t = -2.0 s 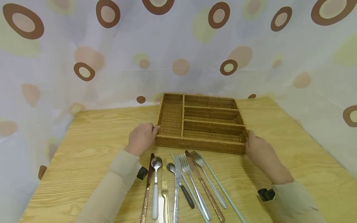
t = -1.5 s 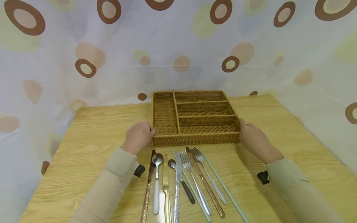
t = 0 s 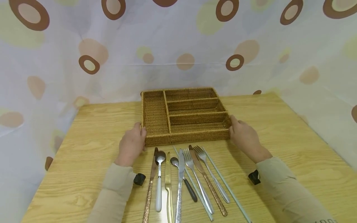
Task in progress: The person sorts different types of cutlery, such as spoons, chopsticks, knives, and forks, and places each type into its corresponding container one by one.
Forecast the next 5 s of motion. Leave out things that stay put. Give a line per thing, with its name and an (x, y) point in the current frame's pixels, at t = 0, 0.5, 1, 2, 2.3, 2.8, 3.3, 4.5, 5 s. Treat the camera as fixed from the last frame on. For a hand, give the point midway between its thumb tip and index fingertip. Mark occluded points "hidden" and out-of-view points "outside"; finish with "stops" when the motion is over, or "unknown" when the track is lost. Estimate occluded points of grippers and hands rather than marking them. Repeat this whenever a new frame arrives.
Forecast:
pale blue chopstick: (225, 181) (225, 181) (225, 181) (218, 181) (222, 178) (214, 164) (202, 140) (159, 114) (155, 114)
right hand: (234, 121) (234, 122) (224, 167) (229, 189) (231, 184) (227, 175) (215, 159) (164, 126) (159, 121)

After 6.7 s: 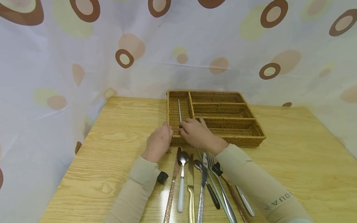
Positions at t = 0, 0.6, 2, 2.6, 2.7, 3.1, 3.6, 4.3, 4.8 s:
smaller silver fork: (240, 193) (240, 193) (233, 180) (236, 180) (236, 180) (238, 180) (241, 176) (242, 148) (231, 131)
right hand: (183, 128) (207, 136) (236, 183) (238, 184) (238, 183) (239, 182) (241, 176) (246, 150) (240, 133)

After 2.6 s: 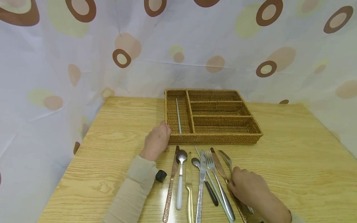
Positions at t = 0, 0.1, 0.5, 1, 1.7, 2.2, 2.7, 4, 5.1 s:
smaller silver fork: (234, 177) (234, 177) (236, 177) (238, 173) (239, 145) (228, 129) (224, 129) (221, 131) (218, 133)
right hand: (236, 181) (236, 180) (237, 179) (239, 173) (243, 147) (237, 130) (231, 129) (229, 131) (231, 178)

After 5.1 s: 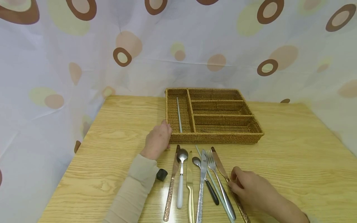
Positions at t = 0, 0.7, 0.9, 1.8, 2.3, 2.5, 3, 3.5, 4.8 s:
copper knife: (229, 183) (230, 182) (231, 182) (243, 181) (246, 156) (241, 140) (236, 121) (228, 110) (219, 113)
right hand: (231, 178) (234, 181) (234, 182) (242, 178) (247, 158) (247, 147) (239, 126) (235, 113) (226, 113)

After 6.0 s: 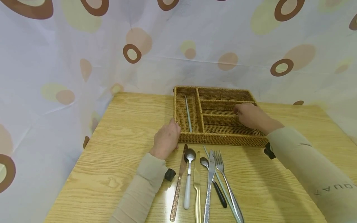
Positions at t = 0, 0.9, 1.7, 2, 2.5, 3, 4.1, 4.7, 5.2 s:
larger silver fork: (229, 186) (229, 186) (228, 185) (230, 185) (234, 185) (240, 173) (245, 127) (238, 130) (234, 133)
right hand: (238, 113) (237, 160) (232, 183) (234, 183) (236, 186) (241, 173) (247, 129) (241, 130) (237, 130)

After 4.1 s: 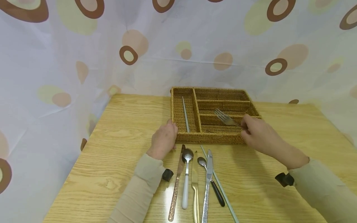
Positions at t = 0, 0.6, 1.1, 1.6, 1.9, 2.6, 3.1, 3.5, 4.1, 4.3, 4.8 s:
larger silver fork: (241, 126) (234, 129) (231, 132) (228, 133) stops
right hand: (244, 128) (238, 129) (234, 129) (236, 127) (230, 141) (206, 188) (208, 185) (207, 186) (211, 187) stops

